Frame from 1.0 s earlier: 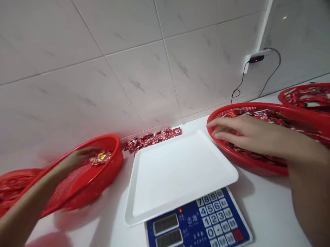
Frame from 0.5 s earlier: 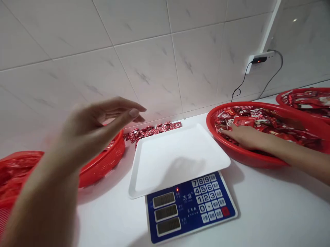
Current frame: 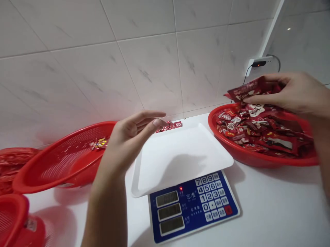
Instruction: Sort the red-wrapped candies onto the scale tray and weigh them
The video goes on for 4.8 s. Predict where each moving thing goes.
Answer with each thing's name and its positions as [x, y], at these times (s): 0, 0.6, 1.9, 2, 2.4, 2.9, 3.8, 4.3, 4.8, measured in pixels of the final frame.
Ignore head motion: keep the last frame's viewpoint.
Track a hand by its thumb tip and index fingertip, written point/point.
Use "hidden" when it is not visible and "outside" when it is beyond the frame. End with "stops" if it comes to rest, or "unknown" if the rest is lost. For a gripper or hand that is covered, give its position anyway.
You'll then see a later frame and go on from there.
dark maroon candy packet: [247, 90] [191, 116] [178, 128] [175, 127] [168, 129] [165, 149] stops
maroon packet with white label: hidden hidden hidden hidden [186, 131] [179, 134] [173, 162] stops
maroon packet with white label: hidden [202, 134] [196, 147] [197, 144] [200, 138] [193, 140] [199, 120] [195, 133] [190, 138]
left hand: [166, 121]/[167, 116] [168, 135]/[171, 136] [173, 130]/[176, 131] [168, 128]/[171, 130] [163, 129]/[165, 133] [175, 132]/[174, 133] outside unknown
right hand: [240, 102]/[239, 94] [188, 128]/[185, 118] [180, 138]/[172, 129] [182, 136]/[175, 128] [187, 127]/[184, 125] [180, 131]/[176, 125] [190, 107]/[188, 103] [183, 117]/[179, 114] [177, 126]/[177, 124]

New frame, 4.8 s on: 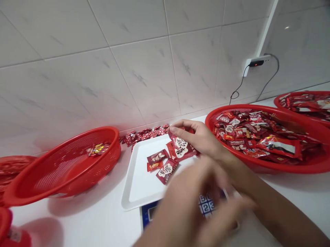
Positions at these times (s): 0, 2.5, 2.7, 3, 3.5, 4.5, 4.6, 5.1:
maroon packet with white label: [181, 146] [169, 163] stops
bright red candy packet: hidden [195, 152] [189, 153] [176, 157] [169, 146] [171, 142] [171, 141] [162, 147]
right hand: [166, 135]/[168, 131] [175, 145]/[176, 146] [165, 137]/[169, 139] [159, 137]/[167, 150] [162, 146]/[169, 149] [169, 143]/[170, 133] [169, 144]/[171, 134] [175, 127]/[179, 121]

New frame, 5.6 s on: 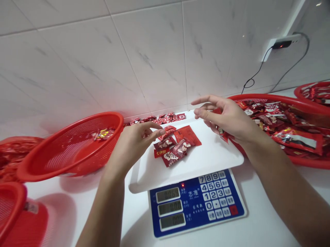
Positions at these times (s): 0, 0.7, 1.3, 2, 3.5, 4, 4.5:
flat red square packet: [188, 136] [188, 136] [167, 131] [162, 136] hidden hidden hidden
maroon packet with white label: [181, 148] [181, 148] [185, 144] [154, 138] hidden hidden hidden
left hand: [164, 130]/[162, 133] [194, 160]/[190, 122] [194, 148]/[194, 142] [169, 142]/[163, 132] unknown
right hand: [189, 112]/[191, 106] [195, 107]/[193, 103] [193, 107]/[194, 104] [194, 109]/[193, 105] [202, 104]/[203, 102] [208, 101]/[208, 97] [201, 94]/[199, 93]

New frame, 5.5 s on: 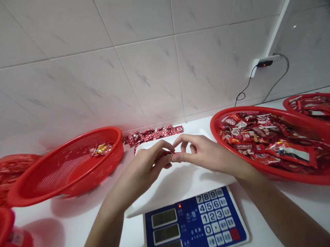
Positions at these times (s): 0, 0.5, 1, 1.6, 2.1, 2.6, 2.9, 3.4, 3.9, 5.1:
small red wrapped candy: [171, 156] [174, 156] [171, 158] [172, 147] [173, 150] [171, 151] [174, 151] [173, 153] [168, 152] hidden
red candy with round white label: hidden hidden [198, 148] hidden hidden [211, 150] [199, 141] [198, 142] [205, 142] [174, 154]
left hand: [171, 155]/[172, 156] [168, 153]/[159, 153] [163, 159]/[157, 163] [160, 150]/[162, 157] [168, 149]/[167, 159] [166, 149]/[165, 159] [170, 148]/[172, 155] [169, 151]/[169, 159] [166, 150]/[161, 162] [168, 153]/[167, 166]
right hand: [171, 157]/[171, 151] [170, 149]/[174, 159] [172, 161]/[188, 165] [168, 148]/[177, 163] [172, 156]/[179, 164] [187, 131]/[181, 127] [178, 148]/[181, 153] [179, 148]/[181, 155] [182, 132]/[180, 132] [174, 154]/[170, 150]

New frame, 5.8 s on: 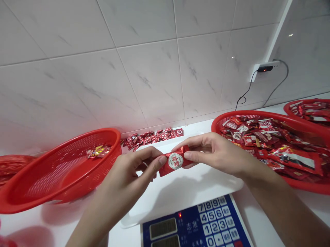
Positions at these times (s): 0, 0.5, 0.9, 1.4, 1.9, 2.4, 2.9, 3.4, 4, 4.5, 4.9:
red candy with round white label: [175, 161] [175, 161] [176, 161] [176, 160] [178, 157] [176, 166] [173, 173] stops
red and gold snack packet: hidden hidden hidden hidden hidden hidden hidden hidden [205, 135] [177, 152] [164, 144]
flat orange-red packet: hidden hidden hidden hidden hidden hidden hidden hidden [232, 121] [196, 135] [199, 131]
bunch of dark red candy packets: hidden hidden hidden hidden hidden hidden hidden hidden [229, 114] [202, 146] [204, 136]
left hand: [169, 159]/[165, 172] [167, 159]/[165, 174] [169, 158]/[167, 173] [169, 158]/[167, 174] [165, 153]/[169, 161] [166, 158]/[167, 163] [162, 161]/[167, 161] [160, 163]/[161, 167] [171, 154]/[171, 142] [174, 154]/[169, 152] [159, 146]/[155, 146]
right hand: [178, 158]/[167, 155] [178, 156]/[168, 155] [179, 157]/[170, 156] [179, 155]/[172, 153] [177, 150]/[173, 153] [179, 162]/[174, 151] [242, 136]/[238, 125] [243, 147]/[230, 144] [204, 129]/[211, 126] [180, 153]/[189, 147] [184, 140]/[187, 136]

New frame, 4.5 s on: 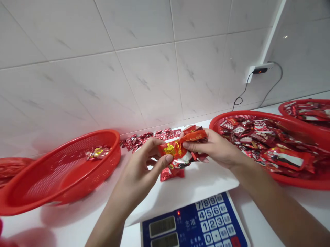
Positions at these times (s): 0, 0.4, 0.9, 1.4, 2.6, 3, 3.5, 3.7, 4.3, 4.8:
red and gold snack packet: [175, 152] [163, 144] [170, 145] hidden hidden hidden hidden hidden hidden hidden
flat orange-red packet: [193, 136] [196, 131] [192, 143] [170, 149] [185, 169] stops
orange-red candy with gold lettering: hidden hidden hidden [192, 181] [176, 157] [176, 156] [172, 156] [160, 151] [165, 168] hidden
bunch of dark red candy packets: [199, 145] [202, 137] [196, 137] [199, 137] [199, 145] [199, 147] [197, 146] [203, 134] [199, 138] [196, 145]
left hand: [172, 154]/[167, 152] [158, 146]/[154, 146] [162, 149]/[157, 150] [156, 156]/[158, 157] [173, 157]/[175, 164] [172, 156]/[172, 161] [173, 158]/[173, 160] [162, 154]/[162, 155] [157, 147]/[159, 151] [175, 159]/[174, 161]
right hand: [178, 153]/[187, 147] [182, 140]/[185, 136] [177, 148]/[185, 151] [189, 144]/[191, 145] [182, 161]/[185, 158] [179, 160]/[185, 161] [180, 161]/[184, 159] [186, 146]/[181, 137] [185, 150]/[182, 135] [176, 161]/[180, 151]

